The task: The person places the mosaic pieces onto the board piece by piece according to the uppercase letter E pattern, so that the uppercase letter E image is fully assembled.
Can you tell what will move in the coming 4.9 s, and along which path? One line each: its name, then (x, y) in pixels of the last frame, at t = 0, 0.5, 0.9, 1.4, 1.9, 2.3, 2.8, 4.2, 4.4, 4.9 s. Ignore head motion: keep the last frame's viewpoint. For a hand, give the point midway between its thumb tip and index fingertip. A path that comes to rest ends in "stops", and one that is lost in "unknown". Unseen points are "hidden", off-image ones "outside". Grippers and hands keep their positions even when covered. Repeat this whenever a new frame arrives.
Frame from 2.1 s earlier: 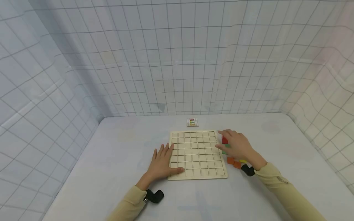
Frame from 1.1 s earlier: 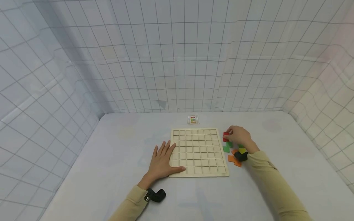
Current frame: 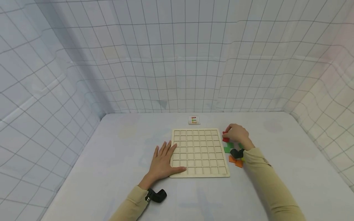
red square tile: (225, 133) (224, 132) (223, 130) (196, 136) (189, 137) stops
right hand: (219, 134) (219, 133) (216, 131) (192, 135) (185, 136) (185, 136) (187, 137) (205, 136) (213, 138) (220, 142)

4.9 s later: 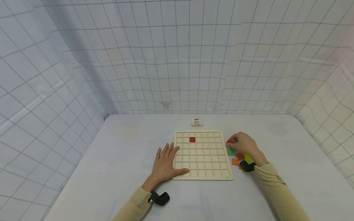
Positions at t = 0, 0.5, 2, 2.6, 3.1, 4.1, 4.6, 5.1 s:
red square tile: (230, 142) (229, 142) (216, 138) (201, 140) stops
right hand: (223, 144) (223, 144) (211, 139) (196, 140) stops

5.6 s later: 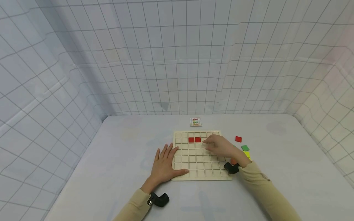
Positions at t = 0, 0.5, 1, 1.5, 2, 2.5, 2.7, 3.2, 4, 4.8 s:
red square tile: (238, 139) (238, 139) (238, 140) (237, 140) (237, 140) (231, 138) (224, 138) (210, 139) (204, 140) (204, 140)
right hand: (199, 145) (224, 138) (231, 141) (231, 142) (231, 141) (225, 138) (218, 139) (205, 139) (200, 139) (201, 139)

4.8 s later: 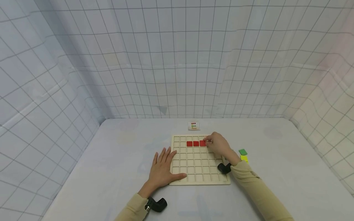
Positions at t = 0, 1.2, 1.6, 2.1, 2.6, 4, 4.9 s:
yellow square tile: (244, 158) (244, 158) (243, 157) (243, 156) (243, 157) (245, 154) (218, 148)
right hand: (200, 142) (226, 148) (237, 158) (238, 158) (238, 157) (238, 155) (214, 149)

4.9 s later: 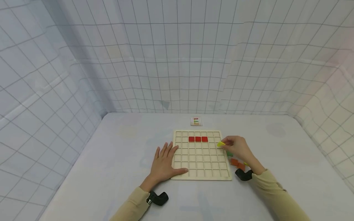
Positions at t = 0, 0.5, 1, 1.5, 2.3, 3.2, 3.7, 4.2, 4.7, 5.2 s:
yellow square tile: (221, 144) (197, 145) (192, 145) stops
green square tile: (232, 148) (232, 148) (232, 148) (232, 148) (232, 148) (232, 149) (233, 146) (233, 145) (216, 146) (194, 149)
right hand: (216, 146) (192, 144) (187, 144) (187, 144) (193, 149) (226, 148) (226, 147) (227, 146) (210, 146) (189, 149)

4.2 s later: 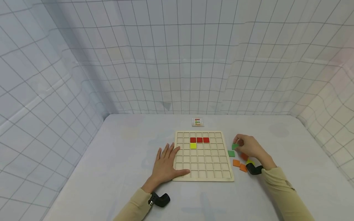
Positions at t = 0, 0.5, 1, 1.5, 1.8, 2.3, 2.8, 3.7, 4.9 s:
green square tile: (235, 146) (218, 147) (196, 151) stops
green square tile: (231, 153) (231, 153) (231, 153) (231, 153) (231, 153) (231, 153) (231, 153) (231, 151) (201, 151)
right hand: (229, 147) (212, 147) (191, 151) (189, 151) (189, 152) (195, 156) (221, 150) (227, 151) (197, 151)

